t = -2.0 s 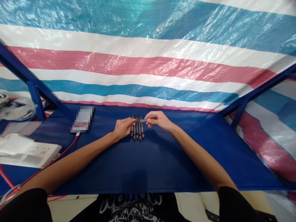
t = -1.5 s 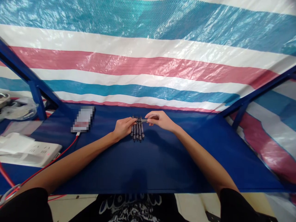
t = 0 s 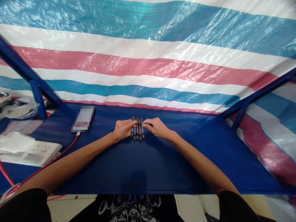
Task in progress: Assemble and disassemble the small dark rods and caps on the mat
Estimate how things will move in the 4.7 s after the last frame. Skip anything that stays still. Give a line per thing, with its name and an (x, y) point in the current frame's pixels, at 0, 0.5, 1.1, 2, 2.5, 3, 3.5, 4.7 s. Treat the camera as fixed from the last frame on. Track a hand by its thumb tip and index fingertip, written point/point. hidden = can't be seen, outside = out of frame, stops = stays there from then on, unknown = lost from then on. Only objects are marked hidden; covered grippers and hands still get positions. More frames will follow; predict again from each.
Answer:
right hand: (142, 124)/(145, 128) (142, 126)/(145, 128) (140, 128)/(144, 130) (141, 127)/(142, 126) (141, 126)/(143, 130) (142, 123)/(141, 123) (144, 122)/(145, 123) (146, 123)/(147, 123)

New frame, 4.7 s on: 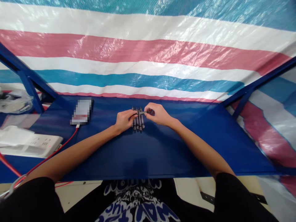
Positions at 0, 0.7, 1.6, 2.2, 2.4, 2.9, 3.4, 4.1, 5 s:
dark pen with clear barrel: (142, 113) (141, 114) (141, 112) (141, 114) (141, 112) (128, 106) (130, 119) (132, 120) (132, 120)
left hand: (137, 114)/(138, 114) (137, 115)/(138, 115) (137, 113)/(139, 112) (138, 115)/(139, 115) (139, 116)/(141, 112) (130, 106)/(126, 108) (130, 112)/(127, 116) (134, 113)/(132, 114) (134, 113)/(134, 113)
right hand: (146, 113)/(147, 114) (145, 116)/(144, 117) (145, 107)/(153, 116) (142, 110)/(150, 118) (143, 109)/(150, 118) (146, 111)/(144, 111) (144, 114)/(141, 113) stops

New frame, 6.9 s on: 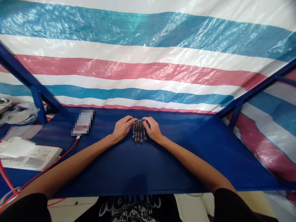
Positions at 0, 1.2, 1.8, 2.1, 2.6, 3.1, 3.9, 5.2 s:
left hand: (134, 122)/(137, 119) (140, 121)/(141, 118) (139, 122)/(141, 121) (140, 123)/(141, 121) (135, 124)/(138, 121) stops
right hand: (145, 121)/(142, 119) (142, 119)/(141, 121) (142, 120)/(141, 123) (142, 121)/(141, 124) (140, 123)/(138, 124) stops

